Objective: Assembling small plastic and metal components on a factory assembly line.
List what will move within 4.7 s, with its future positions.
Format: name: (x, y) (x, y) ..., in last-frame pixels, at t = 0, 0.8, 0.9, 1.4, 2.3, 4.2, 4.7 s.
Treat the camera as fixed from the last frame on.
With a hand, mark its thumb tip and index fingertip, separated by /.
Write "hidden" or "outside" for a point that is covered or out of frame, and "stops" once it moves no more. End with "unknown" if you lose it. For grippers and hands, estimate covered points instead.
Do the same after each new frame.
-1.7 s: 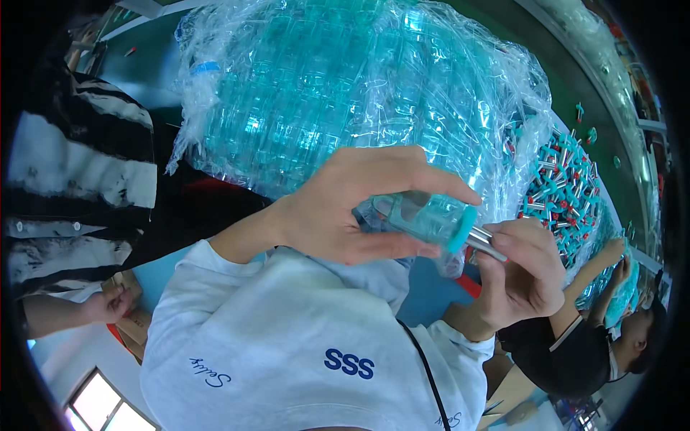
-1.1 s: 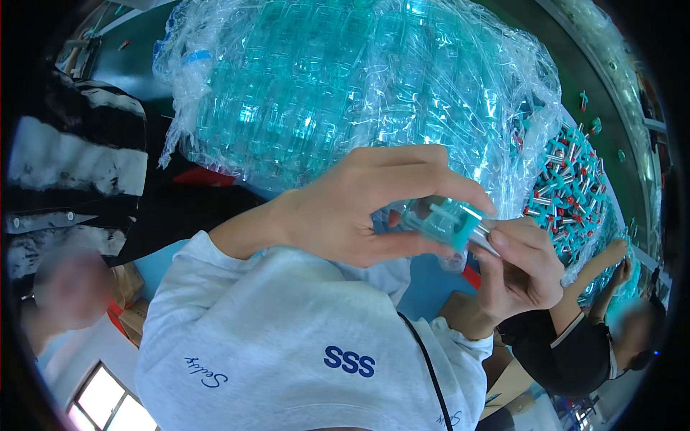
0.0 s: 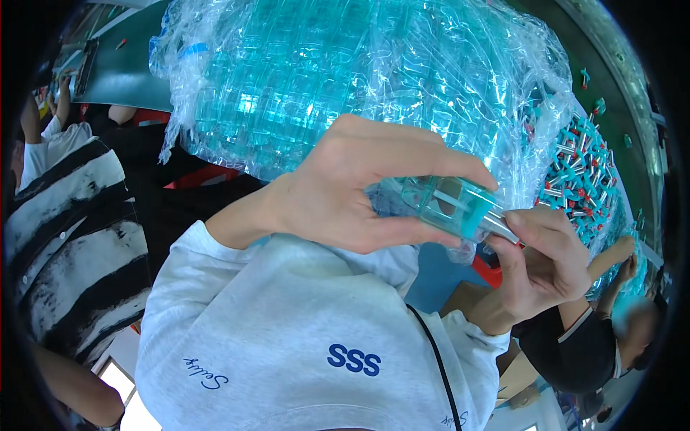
clear teal plastic bottle: (444, 204) (445, 205) (443, 189) (434, 200) outside hidden hidden
teal cap with red-tipped metal nozzle: (486, 219) (484, 218) (487, 209) (467, 233) outside hidden hidden
clear teal plastic bottle: hidden hidden hidden hidden hidden outside (448, 165)
teal cap with red-tipped metal nozzle: hidden hidden hidden hidden (588, 90) (498, 101) (590, 200)
left hand: (443, 237)/(480, 178) (446, 239)/(490, 179) (440, 239)/(488, 177) (422, 214)/(461, 180) outside unknown
right hand: (486, 236)/(511, 214) (483, 234)/(512, 213) (489, 230)/(520, 212) (437, 244)/(480, 210) (578, 85)/(589, 77) (492, 120)/(501, 115) (590, 221)/(606, 204)

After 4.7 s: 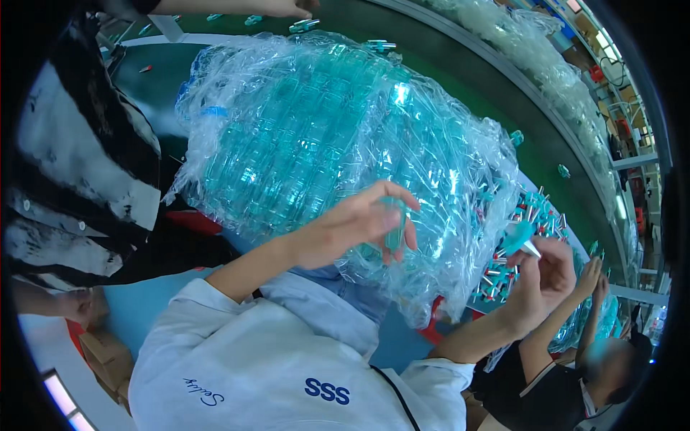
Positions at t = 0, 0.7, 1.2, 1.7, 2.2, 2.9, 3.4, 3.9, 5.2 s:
clear teal plastic bottle: (392, 224) (381, 244) (385, 249) (394, 236) (408, 255) (404, 251) (405, 249) (405, 253) (400, 262)
teal cap with red-tipped metal nozzle: (523, 240) (427, 257) (422, 257) (431, 256) (443, 272) (433, 264) (431, 262) (430, 265) (425, 271)
left hand: (395, 223)/(405, 227) (390, 280)/(418, 227) (392, 278)/(421, 235) (389, 272)/(416, 222) (401, 282)/(425, 231) (403, 278)/(422, 229) (403, 279)/(424, 225) (394, 287)/(420, 229) (394, 290)/(415, 237)
right hand: (526, 257)/(539, 238) (430, 272)/(448, 250) (423, 269)/(439, 252) (433, 274)/(450, 251) (441, 283)/(461, 268) (432, 276)/(450, 259) (432, 276)/(449, 260) (432, 279)/(450, 263) (426, 286)/(440, 270)

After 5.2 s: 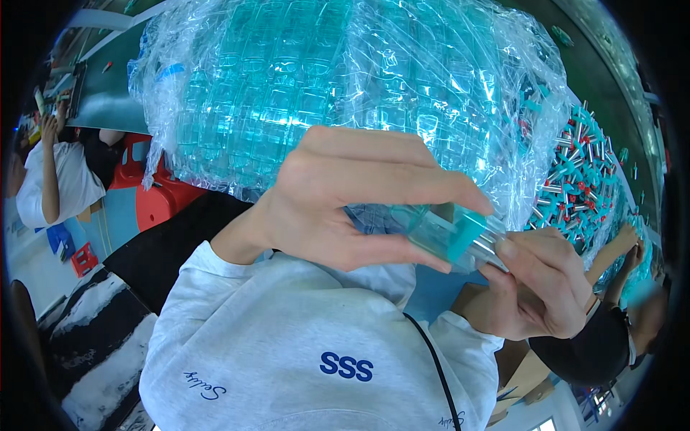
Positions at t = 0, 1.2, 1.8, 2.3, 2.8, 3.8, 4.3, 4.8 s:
clear teal plastic bottle: (444, 232) (422, 211) (418, 62) outside outside hidden hidden hidden
teal cap with red-tipped metal nozzle: (478, 240) (444, 234) (475, 69) outside outside outside hidden hidden
left hand: (436, 269)/(465, 196) (400, 217)/(433, 197) (419, 73)/(454, 26) outside outside outside outside outside
right hand: (479, 258)/(500, 247) (432, 245)/(455, 220) (488, 177)/(543, 86) (552, 22)/(562, 5) (611, 139)/(616, 145) (609, 133)/(617, 128) (579, 73)/(589, 84) (585, 104)/(589, 108)

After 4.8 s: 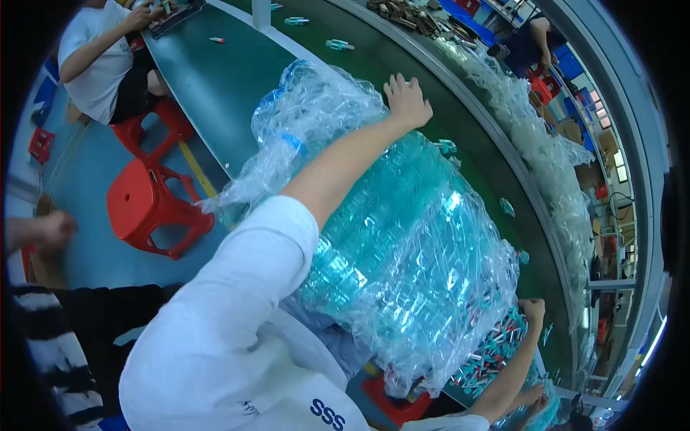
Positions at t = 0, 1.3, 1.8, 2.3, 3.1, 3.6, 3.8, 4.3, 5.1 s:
clear teal plastic bottle: hidden hidden hidden (422, 327) (408, 345) (403, 348) (404, 348) (398, 352) (405, 356)
teal cap with red-tipped metal nozzle: hidden (423, 320) (434, 332) (493, 395) (427, 360) (422, 362) (422, 364) (416, 367) (421, 371)
left hand: (427, 101)/(415, 78) (453, 171)/(453, 170) (505, 96)/(514, 109) (425, 349)/(446, 321) (399, 362)/(434, 342) (394, 367)/(428, 349) (394, 368)/(429, 348) (388, 370)/(423, 353) (397, 372)/(428, 345)
right hand: (525, 300)/(528, 303) (419, 318)/(428, 318) (435, 329)/(440, 327) (490, 406)/(500, 399) (425, 368)/(443, 362) (418, 371)/(437, 368) (418, 374)/(435, 370) (417, 376)/(428, 371) (421, 382)/(437, 373)

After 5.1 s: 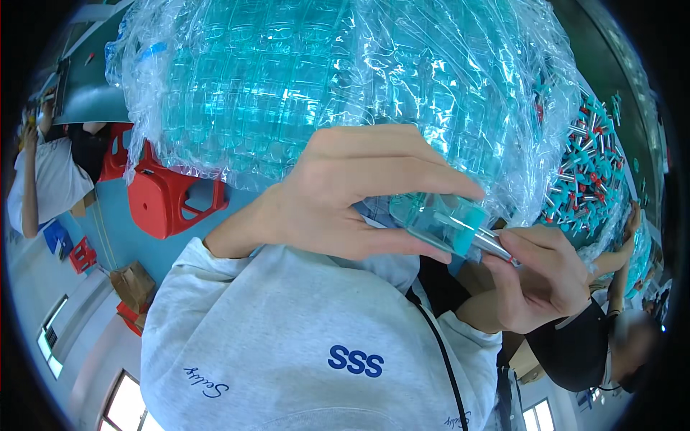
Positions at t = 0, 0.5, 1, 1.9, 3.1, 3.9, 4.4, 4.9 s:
clear teal plastic bottle: (434, 221) (441, 228) (441, 227) (431, 225) (431, 244) (417, 216) (417, 213) (429, 216)
teal cap with red-tipped metal nozzle: (479, 236) (477, 240) (475, 236) (468, 237) (461, 248) (443, 234) (437, 236) (450, 236)
left hand: (432, 250)/(469, 189) (438, 260)/(477, 202) (441, 252)/(478, 199) (434, 261)/(472, 201) (439, 265)/(465, 213) (409, 243)/(442, 195) (403, 212)/(427, 193) (412, 217)/(434, 198)
right hand: (484, 255)/(505, 239) (473, 255)/(498, 245) (483, 253)/(502, 235) (465, 254)/(489, 235) (454, 263)/(485, 251) (459, 249)/(478, 231) (423, 243)/(446, 222) (432, 246)/(462, 215)

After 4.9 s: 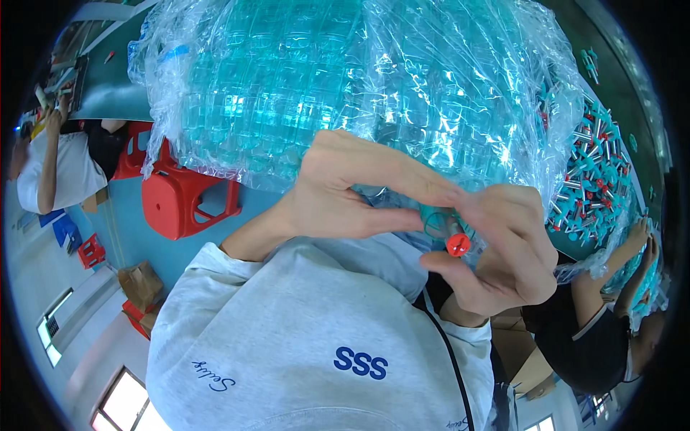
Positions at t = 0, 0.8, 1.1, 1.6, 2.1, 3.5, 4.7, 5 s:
clear teal plastic bottle: (433, 217) (432, 219) outside hidden hidden hidden hidden hidden
teal cap with red-tipped metal nozzle: (453, 235) (452, 235) outside outside hidden hidden hidden hidden
teal cap with red-tipped metal nozzle: hidden hidden hidden (576, 43) (581, 21) (526, 96) (518, 90) (519, 92)
clear teal plastic bottle: hidden hidden hidden hidden hidden hidden (286, 159) (220, 154)
left hand: (417, 218)/(438, 198) (410, 217)/(443, 195) outside outside outside (311, 165)/(350, 121) (281, 176)/(306, 152) (239, 169)/(246, 155)
right hand: (435, 244)/(463, 211) (436, 243)/(465, 222) (545, 151)/(605, 85) (577, 46)/(584, 57) (588, 40)/(585, 31) (529, 114)/(527, 94) (521, 111)/(525, 91) (523, 112)/(523, 90)

